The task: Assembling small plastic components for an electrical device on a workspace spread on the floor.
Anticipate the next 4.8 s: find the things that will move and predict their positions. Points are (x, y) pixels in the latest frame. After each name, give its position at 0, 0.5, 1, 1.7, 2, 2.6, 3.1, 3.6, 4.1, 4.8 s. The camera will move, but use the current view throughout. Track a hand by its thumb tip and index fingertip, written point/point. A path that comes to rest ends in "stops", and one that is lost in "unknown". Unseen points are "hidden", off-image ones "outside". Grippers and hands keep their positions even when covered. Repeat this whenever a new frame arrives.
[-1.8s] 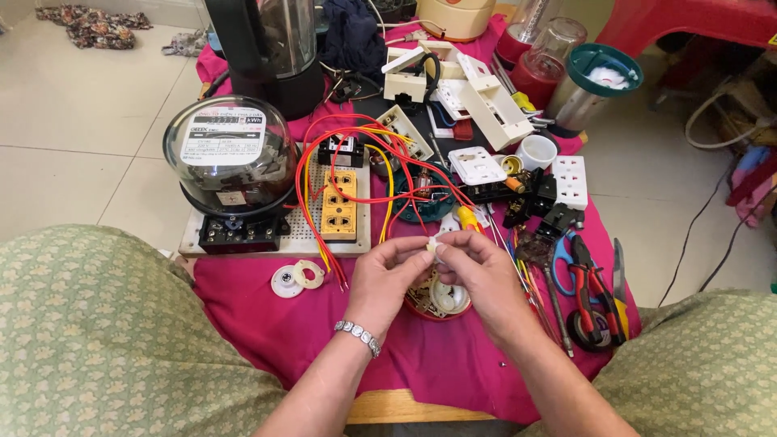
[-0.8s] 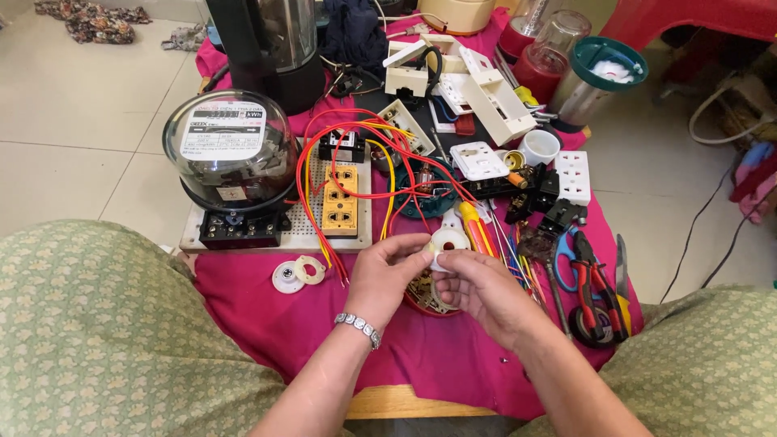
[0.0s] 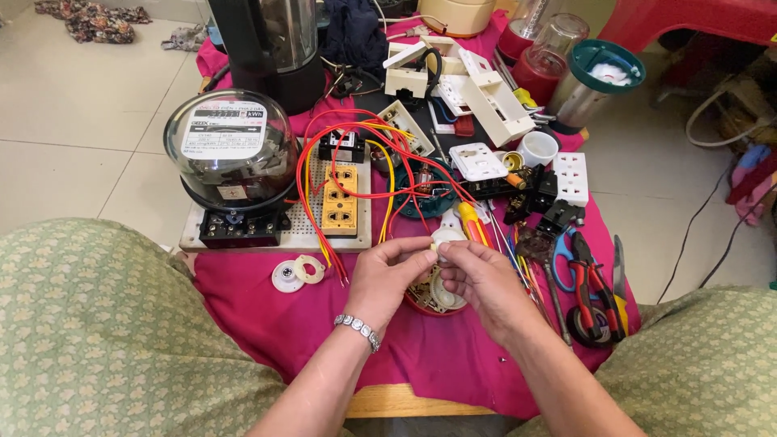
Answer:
small cream plastic gear: (435, 246) (433, 247) (435, 251) (429, 248) (421, 247) (420, 275) (424, 284) (404, 278) (412, 286) (401, 274)
crumpled white tissue wad: (442, 254) (444, 263) (442, 250) (435, 244) (431, 255) (426, 281) (434, 298) (419, 280) (424, 295) (414, 279)
left hand: (435, 257)/(429, 245) (433, 256)/(425, 242) (435, 260)/(428, 249) (430, 258)/(423, 245) (420, 258)/(415, 242) (422, 283)/(415, 261) (428, 300)/(417, 274) (405, 288)/(396, 270) (420, 300)/(408, 267) (393, 275)/(392, 257)
right hand: (440, 247)/(439, 250) (439, 253)/(435, 257) (441, 248)/(441, 247) (437, 248)/(436, 245) (432, 255)/(431, 253) (426, 282)/(428, 271) (426, 287)/(426, 281) (410, 294)/(407, 280) (417, 285)/(418, 287) (409, 282)/(411, 270)

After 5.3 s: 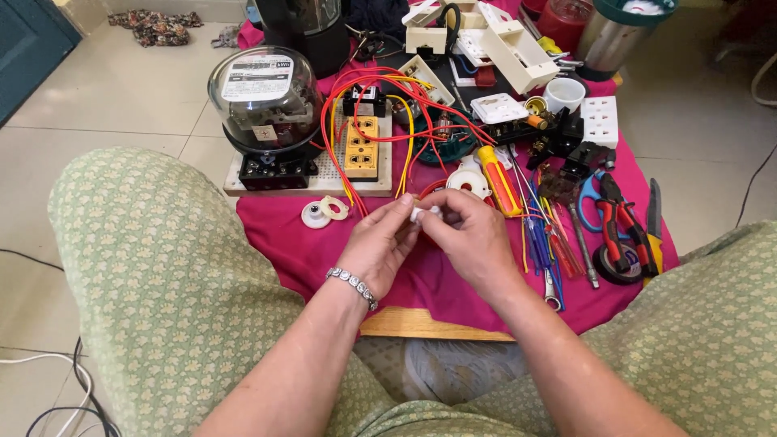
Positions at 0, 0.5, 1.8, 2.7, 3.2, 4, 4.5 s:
crumpled white tissue wad: (425, 212) (438, 205) (442, 205) (437, 208) (437, 207) (438, 208) (436, 216)
left hand: (411, 196)/(413, 198) (418, 202)/(420, 197) (425, 208)/(421, 205) (414, 201)/(417, 198) (424, 210)/(418, 190) (420, 203)/(419, 198) (427, 204)/(425, 198)

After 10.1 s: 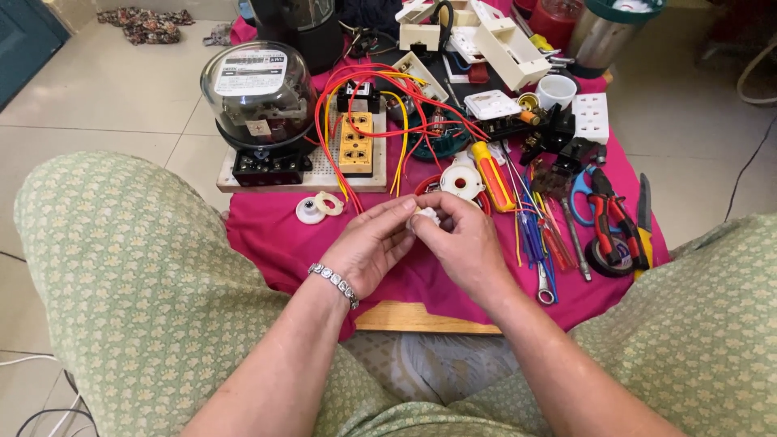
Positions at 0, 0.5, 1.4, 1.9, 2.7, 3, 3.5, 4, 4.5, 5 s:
left hand: (416, 201)/(416, 200) (415, 198)/(416, 197) (416, 207)/(418, 195) (410, 197)/(411, 198) (410, 204)/(408, 192) (404, 200)/(407, 197) (416, 208)/(409, 194) (425, 217)/(420, 185) (418, 206)/(412, 190) (412, 203)/(411, 202)
right hand: (415, 224)/(413, 210) (415, 220)/(415, 205) (432, 206)/(435, 203) (422, 209)/(423, 198) (436, 204)/(437, 193) (429, 206)/(426, 199) (417, 215)/(421, 212) (433, 206)/(433, 215) (424, 206)/(424, 201) (420, 211)/(421, 201)

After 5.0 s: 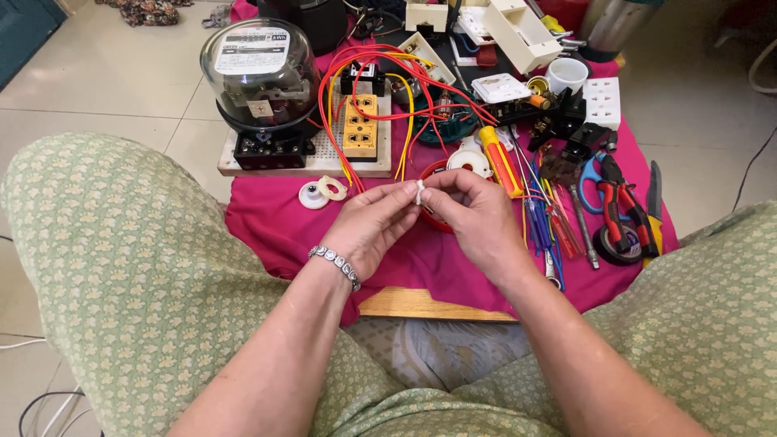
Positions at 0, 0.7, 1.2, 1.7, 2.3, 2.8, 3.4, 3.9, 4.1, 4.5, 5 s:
small cream plastic gear: (419, 188) (424, 191) (420, 186) (420, 189) (426, 193) (428, 196) (323, 178) (330, 188) (332, 188) stops
crumpled white tissue wad: (421, 195) (432, 204) (425, 193) (431, 206) (436, 209) (441, 211) (443, 189) (483, 171) (485, 182) (482, 190) (477, 201)
left hand: (415, 186)/(414, 187) (426, 194)/(421, 185) (418, 190)/(412, 184) (426, 199)/(417, 186) (429, 204)/(420, 186) (431, 210)/(425, 186) (329, 180)/(322, 158) (338, 197)/(335, 182) (355, 194)/(351, 178) (407, 204)/(409, 192) (418, 210)/(422, 198)
right hand: (423, 195)/(424, 185) (428, 193)/(430, 192) (424, 198)/(424, 188) (427, 197)/(425, 194) (430, 195)/(429, 197) (431, 196)/(435, 201) (440, 182)/(442, 184) (484, 166)/(486, 166) (486, 176)/(487, 173) (473, 199)/(473, 197) (464, 205)/(471, 198)

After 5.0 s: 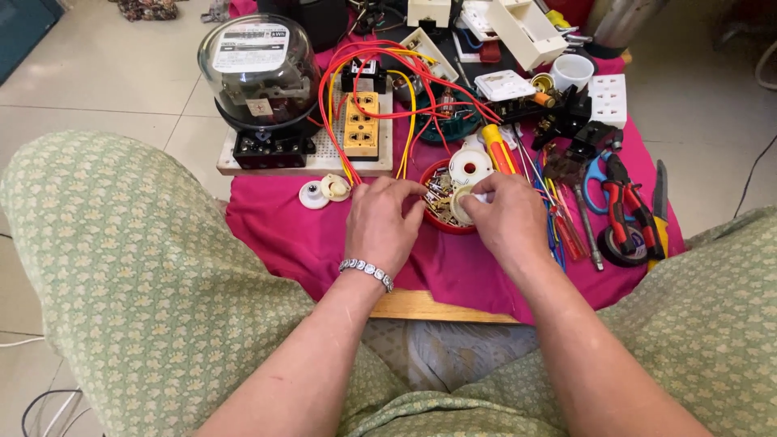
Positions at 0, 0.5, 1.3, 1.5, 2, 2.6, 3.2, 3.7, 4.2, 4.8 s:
crumpled white tissue wad: (481, 198) (459, 212) (437, 206) stops
tiny cream plastic part: (467, 194) (439, 189) (428, 191) stops
left hand: (420, 207)/(425, 196) (427, 182)/(434, 176) (422, 190)/(424, 184) (426, 190)/(424, 181) (428, 191)/(424, 184) (426, 192)/(419, 179) (423, 191)/(420, 182) (431, 193)/(425, 182) (429, 189)/(425, 182) (424, 190)/(419, 181)
right hand: (467, 202)/(474, 195) (445, 196)/(448, 188) (434, 198)/(430, 186) stops

